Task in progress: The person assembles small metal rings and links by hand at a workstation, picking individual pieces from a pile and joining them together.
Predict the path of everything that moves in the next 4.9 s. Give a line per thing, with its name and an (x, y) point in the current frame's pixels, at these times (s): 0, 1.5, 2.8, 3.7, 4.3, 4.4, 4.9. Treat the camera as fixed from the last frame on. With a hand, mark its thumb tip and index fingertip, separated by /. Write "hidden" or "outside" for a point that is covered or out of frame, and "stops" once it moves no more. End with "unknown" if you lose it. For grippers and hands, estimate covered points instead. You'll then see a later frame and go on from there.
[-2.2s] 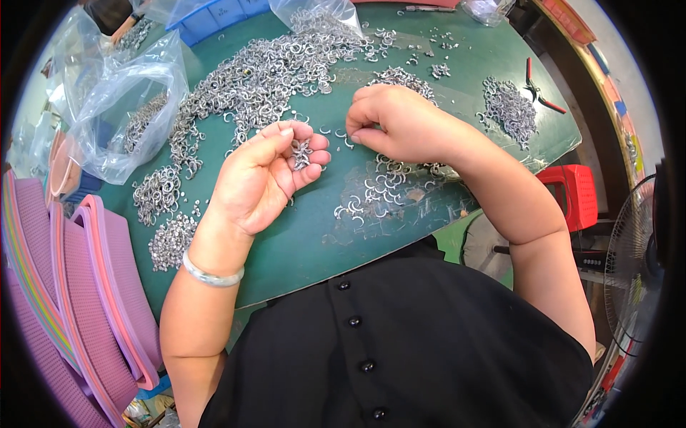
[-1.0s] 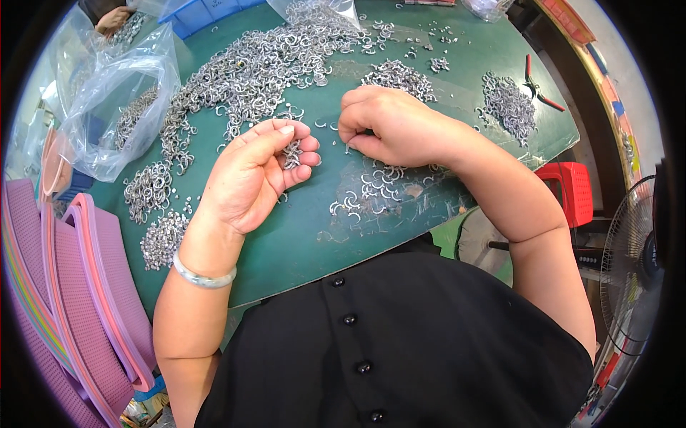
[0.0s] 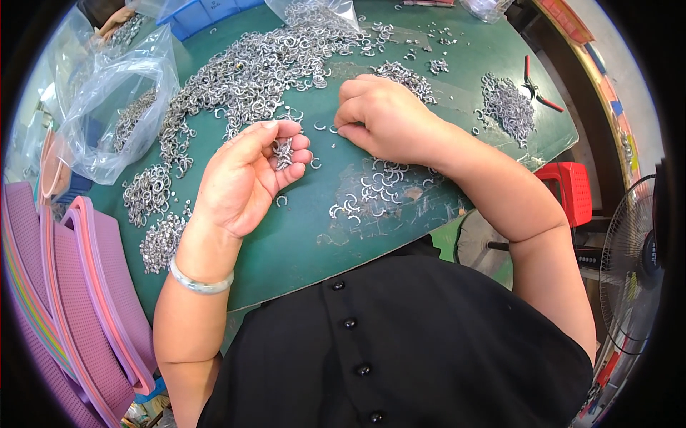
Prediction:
bunch of small silver ring pieces: (282, 153) (245, 141) (240, 150) hidden (243, 150) stops
left hand: (268, 122)/(295, 128) (227, 115)/(253, 118) (232, 120)/(251, 120) unknown
right hand: (347, 128)/(346, 123) (306, 113)/(302, 108) (336, 110)/(322, 117) (323, 110)/(302, 111) (336, 116)/(328, 114) (335, 120)/(328, 117) (324, 122)/(325, 116)

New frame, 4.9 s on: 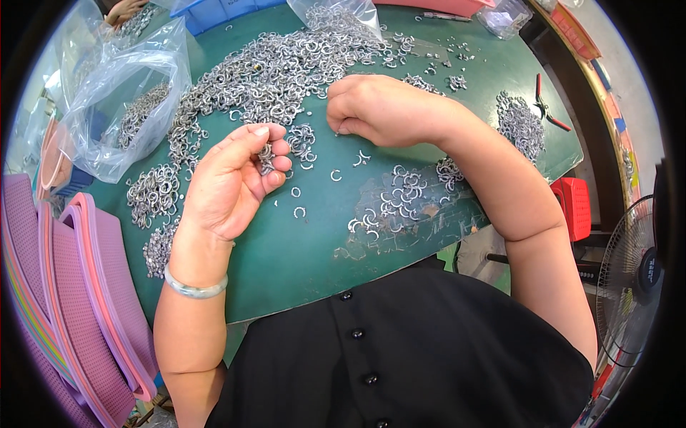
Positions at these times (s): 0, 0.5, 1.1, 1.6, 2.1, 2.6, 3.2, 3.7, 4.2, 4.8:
bunch of small silver ring pieces: (266, 157) (257, 147) (252, 149) (255, 151) (275, 179) (275, 179) (275, 176) (265, 171) (272, 178) (276, 179)
small silver hinged ring: hidden hidden hidden (314, 151) (302, 148) (300, 146) (304, 144) hidden hidden hidden
left hand: (259, 131)/(277, 132) (240, 116)/(269, 121) (242, 120)/(261, 121) (247, 122)/(264, 124) (290, 144)/(296, 153) (287, 141)/(297, 154) (288, 139)/(300, 151) (277, 135)/(289, 145) (284, 142)/(297, 151) (290, 141)/(298, 153)
right hand: (344, 132)/(346, 126) (315, 133)/(302, 127) (341, 141)/(344, 135) (328, 151)/(332, 148) (317, 148)/(315, 140) (316, 144)/(313, 139) (325, 141)/(320, 136) (327, 145)/(327, 141) (315, 142)/(315, 137) (318, 137)/(312, 132)

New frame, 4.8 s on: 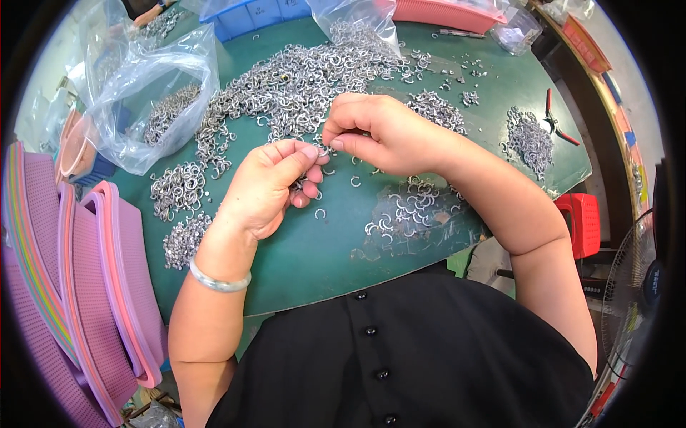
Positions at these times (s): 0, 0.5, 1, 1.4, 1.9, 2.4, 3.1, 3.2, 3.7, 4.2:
bunch of small silver ring pieces: (299, 182) (300, 183) (243, 136) hidden hidden hidden hidden hidden hidden hidden
small cluster of silver ring pieces: hidden hidden hidden hidden hidden hidden hidden hidden (283, 139) (270, 150)
left hand: (313, 147)/(321, 159) (316, 149)/(321, 157) (239, 109)/(247, 114) (131, 99)/(134, 101) (156, 103)/(155, 101) (219, 99)/(223, 94) (319, 160)/(320, 159) (319, 164)/(322, 164) (275, 130)/(288, 136) (259, 132)/(277, 129)
right hand: (340, 145)/(334, 140) (339, 152)/(335, 144) (344, 145)/(338, 140) (336, 170)/(335, 166) (341, 161)/(340, 159) (351, 156)/(351, 154) (373, 188)/(371, 184) (371, 186)/(369, 182) (346, 127)/(335, 120) (346, 154)/(332, 150)

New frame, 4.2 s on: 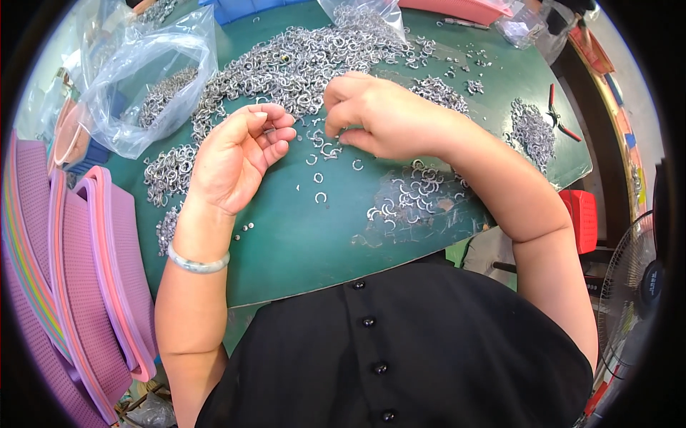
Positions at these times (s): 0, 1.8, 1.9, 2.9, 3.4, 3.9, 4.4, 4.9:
small cluster of silver ring pieces: (269, 131) (293, 147) (296, 150) (277, 134) (282, 139) (284, 140) (285, 141) (289, 143)
left hand: (258, 112)/(277, 109) (290, 127)/(303, 128) (296, 129)/(307, 131) (267, 118)/(283, 115) (275, 118)/(290, 123) (280, 119)/(292, 123) (280, 120)/(293, 124) (288, 123)/(298, 125)
right hand: (348, 137)/(333, 132) (338, 145)/(339, 139) (336, 143)/(337, 138) (370, 115)/(361, 114) (359, 122)/(359, 119) (350, 124)/(347, 116) (349, 121)/(346, 117) (343, 109)/(340, 111)

